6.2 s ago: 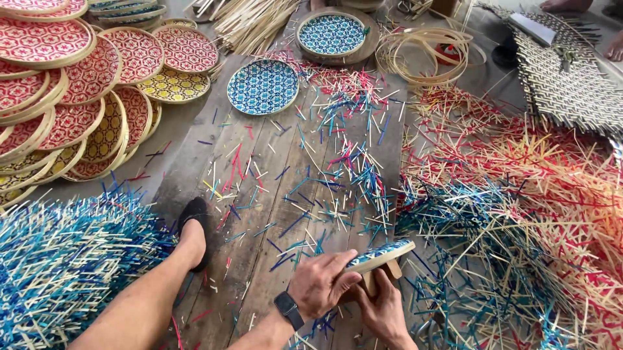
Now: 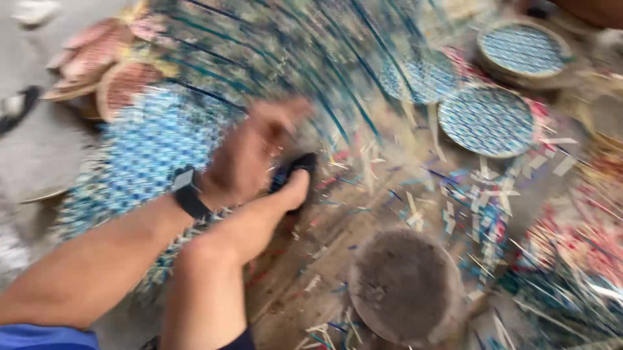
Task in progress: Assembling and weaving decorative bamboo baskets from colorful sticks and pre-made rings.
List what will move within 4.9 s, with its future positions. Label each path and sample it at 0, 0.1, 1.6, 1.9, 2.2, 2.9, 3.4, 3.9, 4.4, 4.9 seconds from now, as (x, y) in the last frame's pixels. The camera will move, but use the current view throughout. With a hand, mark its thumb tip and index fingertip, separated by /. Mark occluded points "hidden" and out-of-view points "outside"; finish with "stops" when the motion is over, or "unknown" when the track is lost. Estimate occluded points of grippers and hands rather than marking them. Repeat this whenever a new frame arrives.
blue woven bamboo mat: (292, 58) (431, 170) (408, 287) (408, 279) (414, 280) (416, 271) (416, 286) (417, 308) stops
left hand: (285, 143)/(289, 129) (365, 267)/(390, 253) (379, 331)/(421, 311) (378, 331)/(419, 310) (379, 328)/(420, 309) (387, 324)/(427, 300) (400, 334)/(433, 307) (557, 320)/outside (472, 290)/(448, 301) (438, 244)/(438, 265)

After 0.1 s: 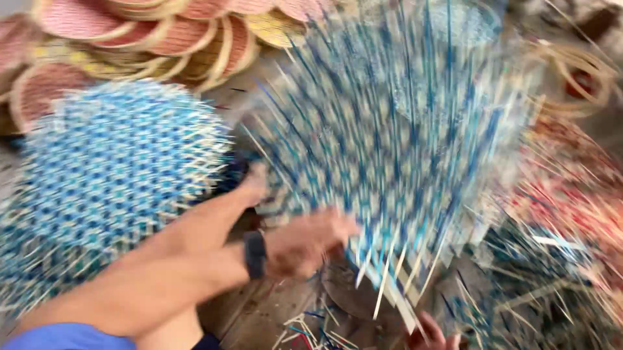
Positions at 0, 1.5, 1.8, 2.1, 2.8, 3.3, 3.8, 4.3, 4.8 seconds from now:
blue woven bamboo mat: (385, 146) (377, 260) (377, 252) (382, 252) (384, 243) (385, 258) (388, 278) stops
large thin bamboo ring: hidden outside outside outside outside outside outside outside (421, 323)
left hand: (329, 251)/(352, 235) (353, 307)/(391, 281) (353, 307)/(389, 280) (354, 303)/(390, 278) (361, 297)/(396, 269) (374, 305)/(402, 275) (506, 274)/(495, 306) (432, 257)/(412, 271) (398, 217)/(400, 238)

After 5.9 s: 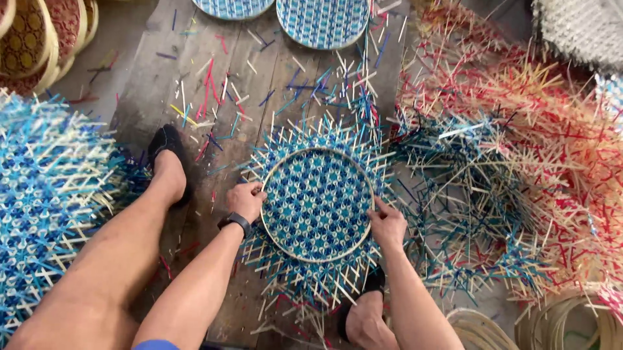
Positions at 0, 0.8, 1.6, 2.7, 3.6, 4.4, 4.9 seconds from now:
blue woven bamboo mat: (317, 206) (317, 206) (317, 206) (317, 206) (316, 190) (309, 200) (308, 194)
large thin bamboo ring: (317, 205) (320, 196) (323, 194) (318, 192) (318, 191) (310, 200) (309, 193)
left hand: (265, 194)/(262, 186) (269, 191)/(269, 172) (270, 191)/(267, 181) (265, 190)/(263, 177) (326, 136)/(323, 137) (324, 141)/(312, 148) (301, 135)/(290, 148)
right hand: (369, 213)/(375, 197) (373, 207)/(378, 203) (376, 206)/(379, 203) (365, 202)/(373, 197) (336, 145)/(338, 136) (357, 158)/(350, 175) (361, 150)/(356, 164)

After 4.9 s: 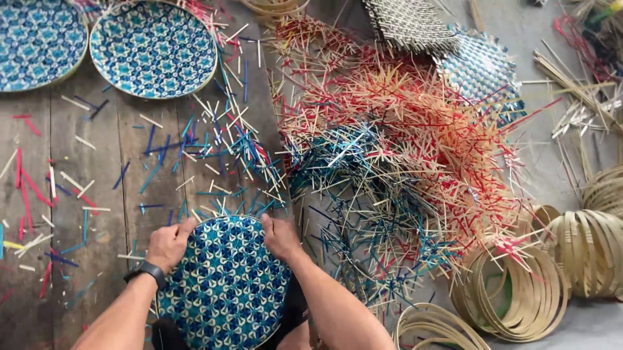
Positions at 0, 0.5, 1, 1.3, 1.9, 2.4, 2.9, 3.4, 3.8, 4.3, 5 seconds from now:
round wooden mold with two handles: hidden hidden hidden hidden hidden (213, 274) (200, 288) (227, 292) stops
blue woven bamboo mat: (224, 282) (224, 290) (225, 271) (225, 273) (200, 258) (222, 214) (213, 228) (272, 209) stops
large thin bamboo ring: (224, 284) (224, 293) (225, 274) (225, 275) (200, 256) hidden hidden hidden hidden hidden hidden
large metal scissors: hidden hidden hidden hidden hidden hidden (336, 284) (411, 336) (402, 171) (377, 169) (405, 99)
pile of red and blue bamboo trimmings: (399, 160) (399, 160) (399, 160) (399, 160) (399, 160) (399, 160) (399, 160) (402, 154) (386, 152) (387, 149) (423, 101)
left hand: (191, 219)/(183, 235) (168, 242)/(166, 258) (161, 268)/(148, 258) (151, 289)/(141, 280) (94, 276)/(115, 275) (118, 280)/(123, 274) (219, 328)/(203, 294) (242, 186)/(231, 173) (278, 184)/(237, 136) (278, 195)/(239, 149) (279, 192)/(242, 146)
right hand: (265, 215)/(266, 227) (268, 221)/(268, 231) (341, 240)/(348, 239) (358, 288)/(365, 282) (284, 265)/(287, 260) (304, 273)/(300, 287) (330, 303)/(340, 286) outside (391, 193)/(396, 196) (376, 186)/(377, 190) (390, 117)/(393, 128)

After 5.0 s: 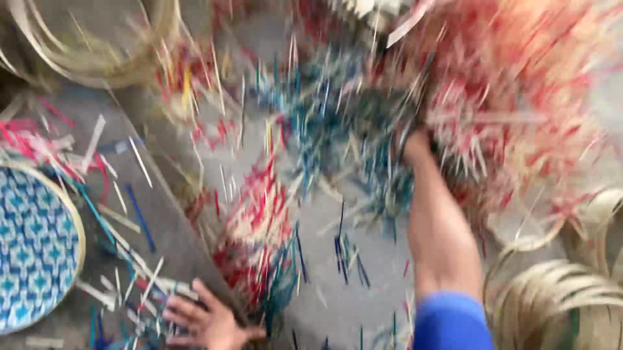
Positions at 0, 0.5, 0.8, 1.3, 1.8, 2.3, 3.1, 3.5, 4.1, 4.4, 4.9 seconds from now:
large metal scissors: (413, 126) (380, 304) (404, 340) (404, 340) (404, 340) (425, 301) outside outside outside outside outside
pile of red and blue bamboo trimmings: (438, 97) outside stops
small wide bamboo ring: outside outside outside (517, 213) outside hidden hidden hidden hidden hidden hidden
left hand: (262, 309)/(189, 267) (268, 315)/(195, 273) (266, 326)/(190, 278) (267, 315)/(190, 267) outside/(162, 349) outside outside outside outside outside outside
right hand: (391, 134)/(398, 147) (394, 333)/(398, 321) (486, 258)/(496, 253) (510, 260)/(514, 252) outside (425, 321)/(438, 308) outside outside outside outside outside

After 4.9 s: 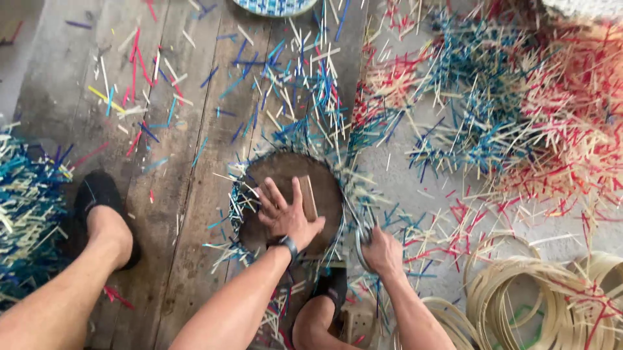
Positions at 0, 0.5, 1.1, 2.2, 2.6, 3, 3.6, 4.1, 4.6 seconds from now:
blue woven bamboo mat: (290, 146) (292, 143) (266, 166) (293, 158) (306, 154) (309, 155) (292, 152) (293, 152) (310, 159)
large metal scissors: (360, 226) (368, 216) (360, 203) (355, 194) (354, 201) (362, 208) (353, 201) (349, 196) (351, 202)
left hand: (323, 216)/(292, 172) (318, 228)/(302, 176) (306, 242)/(312, 186) (293, 234)/(290, 174) (318, 232)/(285, 175) (306, 241)/(303, 178) (293, 247)/(314, 189) (323, 222)/(288, 175) (313, 239)/(299, 181)
right hand: (362, 237)/(373, 234) (367, 224)/(378, 220) (363, 215)/(376, 205) (360, 201)/(367, 191) (355, 207)/(374, 194) (362, 217)/(376, 205) (356, 206)/(368, 195) (354, 204)/(368, 192) (355, 210)/(363, 199)

